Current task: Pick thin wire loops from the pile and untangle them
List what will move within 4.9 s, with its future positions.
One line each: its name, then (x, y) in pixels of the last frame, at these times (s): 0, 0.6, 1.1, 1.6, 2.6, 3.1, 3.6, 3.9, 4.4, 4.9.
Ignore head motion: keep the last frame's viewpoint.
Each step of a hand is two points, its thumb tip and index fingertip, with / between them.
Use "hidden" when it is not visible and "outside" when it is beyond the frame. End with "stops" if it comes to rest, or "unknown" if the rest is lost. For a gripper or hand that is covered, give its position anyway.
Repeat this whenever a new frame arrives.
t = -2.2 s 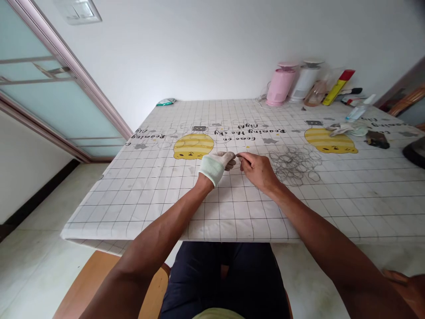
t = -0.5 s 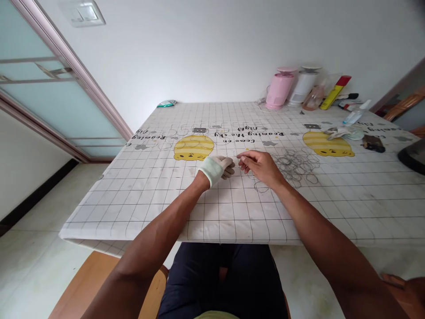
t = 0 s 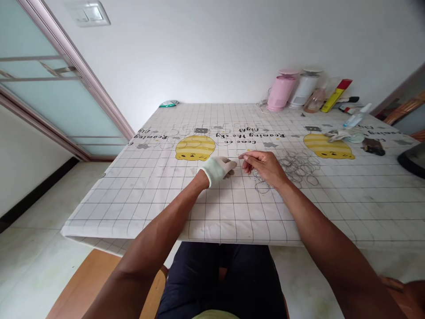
thin wire loop: (238, 160) (231, 165) (232, 164) (236, 158) (239, 163) (239, 163) (239, 160) (238, 159) (242, 160) (238, 160)
left hand: (234, 163)/(235, 169) (226, 155)/(231, 158) (224, 154)/(229, 159) (223, 147)/(226, 155) (238, 176)/(243, 172) (233, 176)/(238, 169) (235, 162)/(236, 165) (233, 163)/(235, 161) (240, 169)/(241, 166) (236, 157)/(237, 159)
right hand: (244, 156)/(239, 159) (237, 168)/(232, 167) (238, 161)/(233, 161) (239, 160)/(236, 160) (242, 159)/(236, 159) (245, 161)/(238, 162) (246, 157)/(241, 158) (246, 157)/(240, 158) (246, 156)/(243, 157) (240, 161)/(236, 162)

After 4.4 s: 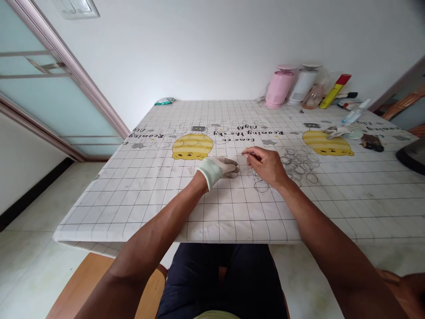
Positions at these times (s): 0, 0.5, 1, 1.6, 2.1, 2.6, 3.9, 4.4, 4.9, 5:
thin wire loop: (240, 159) (236, 159) (234, 159) (240, 157) (241, 156) (245, 152) (243, 158) (247, 138) stops
left hand: (239, 168)/(239, 166) (234, 156)/(235, 158) (235, 156)/(232, 156) (238, 160)/(237, 162) (233, 158)/(238, 156) (221, 144)/(226, 154) (234, 163)/(239, 163) (235, 167)/(239, 170) stops
right hand: (245, 155)/(241, 156) (238, 161)/(234, 161) (238, 161)/(232, 162) (245, 154)/(241, 158) (246, 152)/(241, 154) (249, 151)/(244, 152) (247, 156)/(247, 160) (247, 137)/(247, 142) (243, 135)/(243, 140) (245, 134)/(245, 140)

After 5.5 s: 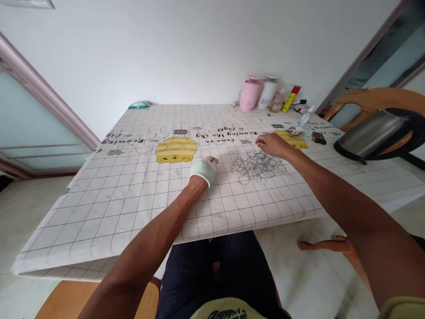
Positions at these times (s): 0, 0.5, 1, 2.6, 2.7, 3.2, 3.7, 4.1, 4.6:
thin wire loop: hidden (242, 152) (248, 151) (220, 159) (222, 159) (222, 156) (222, 153) (221, 156) (220, 156)
left hand: (216, 162)/(218, 166) (214, 162)/(217, 167) (215, 162)/(218, 167) (216, 160)/(214, 168) (218, 161)/(217, 167) (220, 156)/(217, 161) (217, 149)/(219, 157) (219, 155)/(224, 156) (218, 154)/(222, 154)
right hand: (259, 144)/(255, 146) (241, 152)/(242, 155) (248, 150)/(248, 152) (223, 158)/(223, 163) (225, 156)/(225, 160) (235, 151)/(222, 148) (227, 150)/(228, 157) (222, 156)/(223, 162) (222, 156)/(221, 157)

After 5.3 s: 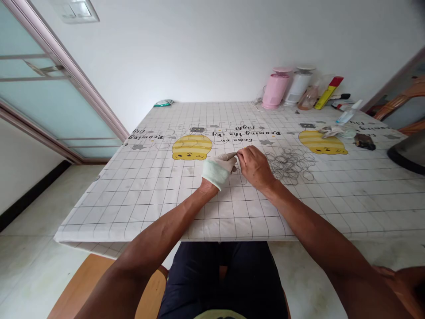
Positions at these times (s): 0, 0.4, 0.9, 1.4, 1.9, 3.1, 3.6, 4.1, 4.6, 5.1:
thin wire loop: (236, 155) (239, 147) (236, 153) (237, 152) (235, 154) (232, 156) (234, 157) (234, 156) (232, 159) (237, 161)
left hand: (233, 159)/(240, 154) (233, 154)/(234, 147) (235, 154)/(238, 149) (234, 152)/(237, 153) (236, 152)/(236, 157) (230, 156)/(234, 163) (232, 155)/(236, 161) (232, 156)/(233, 160) (230, 153)/(231, 159) (238, 164)/(240, 170)
right hand: (239, 154)/(237, 161) (248, 144)/(241, 144) (242, 149)/(237, 153) (242, 150)/(236, 152) (240, 152)/(235, 151) (237, 154)/(232, 154) (236, 155)/(232, 156) (238, 155)/(235, 153) (232, 159)/(232, 164) (237, 156)/(238, 159)

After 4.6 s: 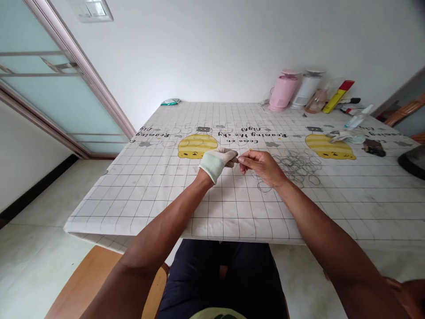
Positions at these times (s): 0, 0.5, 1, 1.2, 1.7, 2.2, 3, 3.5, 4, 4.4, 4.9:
thin wire loop: (238, 159) (243, 162) (240, 160) (238, 159) (238, 157) (242, 159) (240, 167) (236, 165) (238, 161) (244, 155) (249, 158)
left hand: (237, 154)/(237, 160) (244, 165)/(245, 171) (234, 158)/(237, 163) (227, 155)/(232, 160) (229, 151)/(231, 155) (236, 149)/(239, 156) (241, 165)/(244, 170) (233, 156)/(235, 164) (233, 151)/(234, 153) (241, 151)/(237, 164) (251, 157)/(251, 163)
right hand: (239, 160)/(238, 164) (243, 156)/(244, 160) (245, 155)/(245, 159) (245, 156)/(245, 159) (246, 155)/(247, 158) (245, 157)/(245, 160) (239, 174)/(242, 176) (237, 173)/(240, 175) (240, 168)/(242, 170) (247, 154)/(249, 157) (246, 153)/(248, 157)

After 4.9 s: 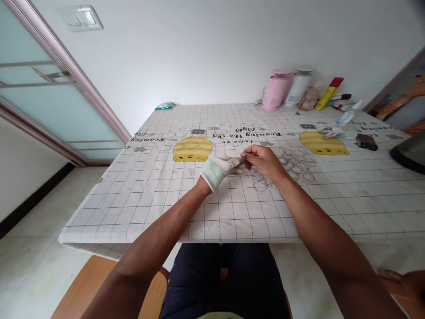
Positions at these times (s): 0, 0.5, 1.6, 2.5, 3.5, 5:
thin wire loop: (242, 159) (240, 155) (240, 160) (237, 157) (227, 160) (264, 138)
left hand: (244, 158)/(245, 164) (238, 154)/(240, 157) (241, 162)/(241, 166) (238, 157)/(237, 162) (224, 150)/(227, 155) (226, 154)/(226, 162)
right hand: (239, 154)/(242, 158) (247, 143)/(238, 148) (239, 153)/(239, 155) (241, 149)/(238, 154) (230, 164)/(230, 169) (260, 129)/(264, 132)

